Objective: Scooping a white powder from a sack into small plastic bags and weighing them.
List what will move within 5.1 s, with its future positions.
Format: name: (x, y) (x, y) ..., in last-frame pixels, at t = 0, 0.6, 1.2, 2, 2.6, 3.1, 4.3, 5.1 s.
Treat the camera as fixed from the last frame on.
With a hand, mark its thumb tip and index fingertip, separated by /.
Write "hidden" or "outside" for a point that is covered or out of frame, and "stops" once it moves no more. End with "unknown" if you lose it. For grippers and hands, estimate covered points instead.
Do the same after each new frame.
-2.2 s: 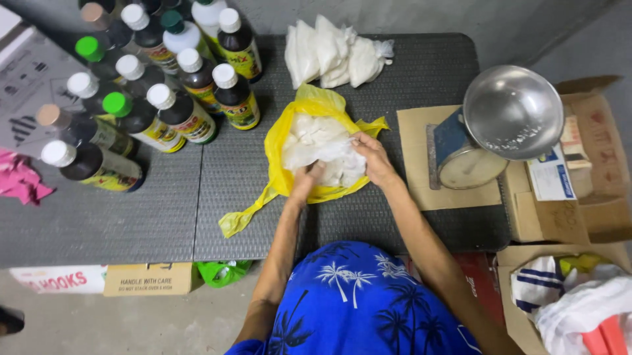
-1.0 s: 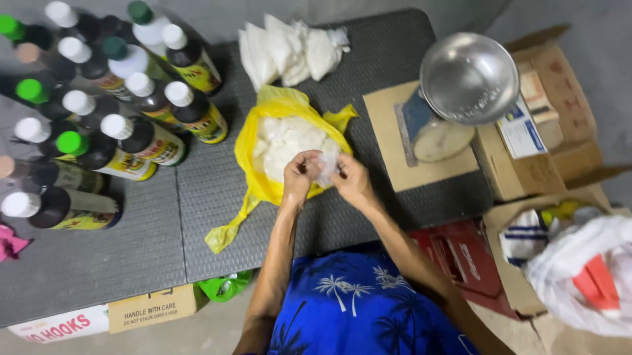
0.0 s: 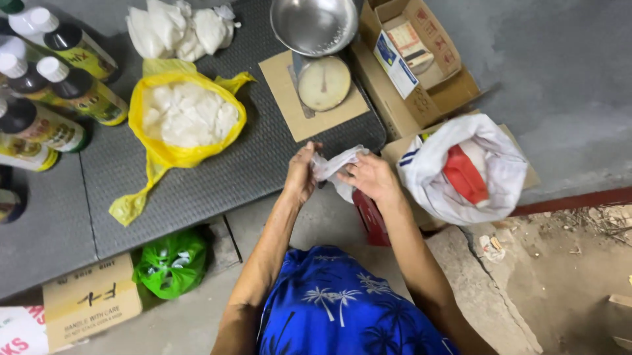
small clear plastic bag: (338, 170) (342, 186) (346, 154) (335, 219) (344, 199) (343, 207) (399, 143) (409, 135)
red plastic scoop: (465, 176) (465, 176) (465, 176) (465, 176) (465, 176) (465, 176) (450, 179) (463, 185)
white sack of powder: (464, 170) (464, 170) (464, 170) (464, 170) (464, 170) (464, 170) (445, 179) (441, 185)
left hand: (310, 145)/(320, 147) (309, 177)/(316, 175) (319, 135)/(318, 125) (311, 208)/(317, 212) (329, 204)/(326, 204) (320, 190)/(326, 189) (444, 149)/(432, 121) (464, 144)/(463, 136)
right hand: (360, 154)/(358, 154) (368, 173)/(365, 169) (377, 130)/(377, 139) (352, 204)/(347, 206) (371, 170)/(366, 164) (368, 203)/(365, 209) (449, 192)/(468, 177) (459, 197)/(469, 192)

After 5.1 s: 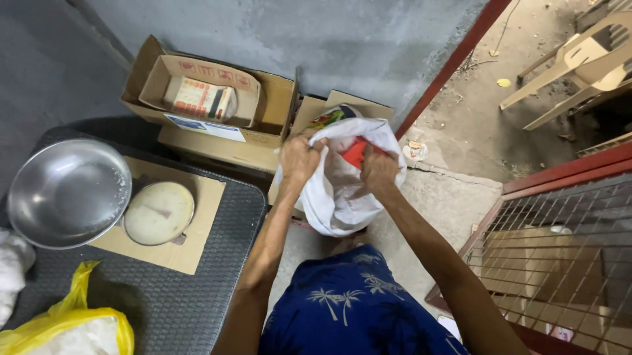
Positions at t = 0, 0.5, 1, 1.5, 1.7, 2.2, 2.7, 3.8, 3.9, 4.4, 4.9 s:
small clear plastic bag: (282, 175) (275, 188) (274, 190) (314, 214) (323, 214) (308, 192) (292, 218) (291, 268) (288, 270) (256, 270) (96, 220)
red plastic scoop: (359, 153) (337, 145) (325, 150) (341, 158) (352, 160) (381, 155) (387, 164) (345, 271) (341, 273) (293, 273) (135, 197)
white sack of powder: (346, 176) (340, 176) (337, 178) (343, 172) (347, 170) (345, 161) (337, 158) stops
left hand: (325, 141)/(318, 133) (310, 142)/(303, 135) (311, 144)/(299, 137) (303, 146)/(288, 142) (306, 148)/(290, 146) (290, 170)/(271, 166) (267, 206)/(264, 211) (270, 269)/(278, 268) (265, 272)/(276, 269) (234, 269)/(246, 261) (65, 243)/(70, 222)
right hand: (366, 164)/(369, 153) (334, 150)/(333, 149) (325, 155)/(330, 144) (344, 167)/(347, 157) (354, 166)/(359, 155) (384, 161)/(388, 148) (393, 166)/(397, 154) (352, 257)/(351, 243) (349, 259)/(349, 243) (307, 259)/(304, 244) (175, 181)/(174, 159)

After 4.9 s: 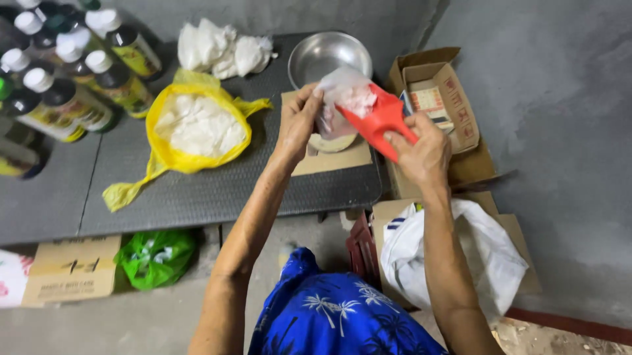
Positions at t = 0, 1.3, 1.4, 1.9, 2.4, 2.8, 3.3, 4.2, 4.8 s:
small clear plastic bag: (339, 101) (327, 89) (327, 89) (319, 78) (320, 76) (319, 79) (323, 78) (333, 62) (333, 62)
red plastic scoop: (377, 118) (340, 84) (342, 73) (339, 51) (329, 59) (332, 58) (350, 66) (474, 235) (464, 269)
white sack of powder: (459, 258) (459, 258) (459, 258) (459, 258) (459, 258) (459, 258) (459, 258) (459, 258) (444, 249)
left hand: (319, 91)/(331, 87) (322, 65)/(323, 68) (316, 64)/(319, 69) (309, 49)/(317, 48) (309, 42)/(316, 41) (310, 50)/(317, 51) (305, 54)/(302, 41) (371, 131)/(377, 121) (407, 240)/(407, 200)
right hand: (388, 136)/(404, 128) (347, 93)/(356, 82) (349, 82)/(353, 66) (350, 57)/(342, 59) (339, 58)/(332, 55) (348, 58)/(339, 56) (362, 80)/(371, 70) (480, 268)/(488, 270) (458, 286)/(482, 279)

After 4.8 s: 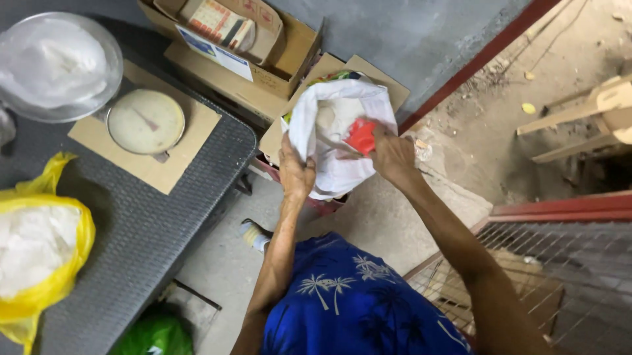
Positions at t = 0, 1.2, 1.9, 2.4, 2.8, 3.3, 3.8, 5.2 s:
red plastic scoop: (363, 136) (355, 127) (353, 119) (345, 123) (354, 132) (351, 139) (360, 133) (307, 120)
white sack of powder: (341, 136) (339, 133) (349, 127) (349, 129) (348, 129) (343, 119) (334, 123) (333, 132)
left hand: (311, 159)/(280, 131) (310, 150)/(292, 124) (319, 145)/(294, 125) (318, 148)/(291, 141) (322, 166)/(292, 167) (316, 154)/(295, 151) (298, 161)/(282, 159) (301, 178)/(285, 172)
right hand: (371, 151)/(378, 131) (349, 146)/(367, 129) (362, 128)/(370, 119) (354, 131)/(358, 119) (370, 139)/(374, 126) (367, 145)/(372, 137) (380, 141)/(386, 134) (333, 123)/(337, 112)

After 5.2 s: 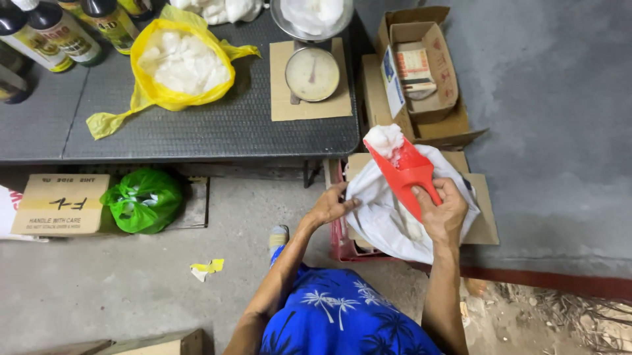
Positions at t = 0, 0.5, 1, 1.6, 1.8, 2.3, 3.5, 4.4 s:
small clear plastic bag: (312, 14) (312, 14) (312, 14) (305, 3) outside outside outside outside
red plastic scoop: (403, 168) (363, 107) (354, 54) (332, 14) (323, 12) outside outside (432, 221)
left hand: (355, 199)/(351, 185) (310, 152)/(312, 146) (272, 79)/(278, 75) outside outside outside outside (399, 171)/(397, 138)
right hand: (415, 188)/(426, 185) (374, 126)/(387, 124) (363, 72)/(374, 69) (344, 25)/(356, 18) (332, 23)/(344, 14) outside (357, 12)/(370, 4) (441, 235)/(457, 227)

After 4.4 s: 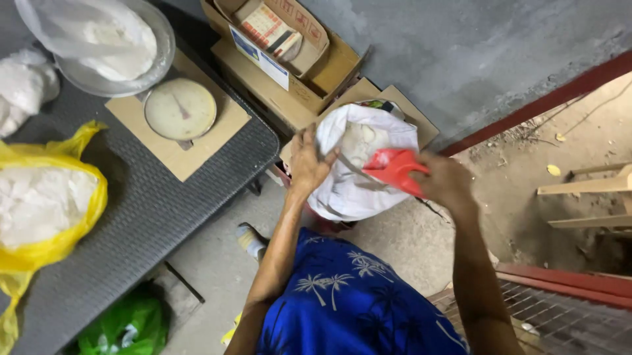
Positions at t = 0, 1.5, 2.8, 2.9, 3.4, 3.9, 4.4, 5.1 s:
red plastic scoop: (395, 169) (362, 129) (349, 136) (348, 134) (370, 147) (381, 150) (382, 153) (352, 114)
white sack of powder: (360, 162) (366, 146) (372, 147) (372, 147) (372, 145) (369, 148) (378, 158) (368, 177)
left hand: (337, 150)/(311, 123) (333, 150)/(324, 117) (335, 155)/(323, 125) (332, 155)/(321, 125) (327, 148)/(314, 122) (318, 144)/(305, 121) (316, 154)/(309, 130) (328, 169)/(319, 138)
right hand: (411, 174)/(417, 158) (364, 129)/(363, 130) (353, 142)/(360, 131) (353, 140)/(358, 128) (384, 156)/(390, 149) (402, 165)/(408, 163) (406, 166)/(412, 162) (384, 124)/(392, 114)

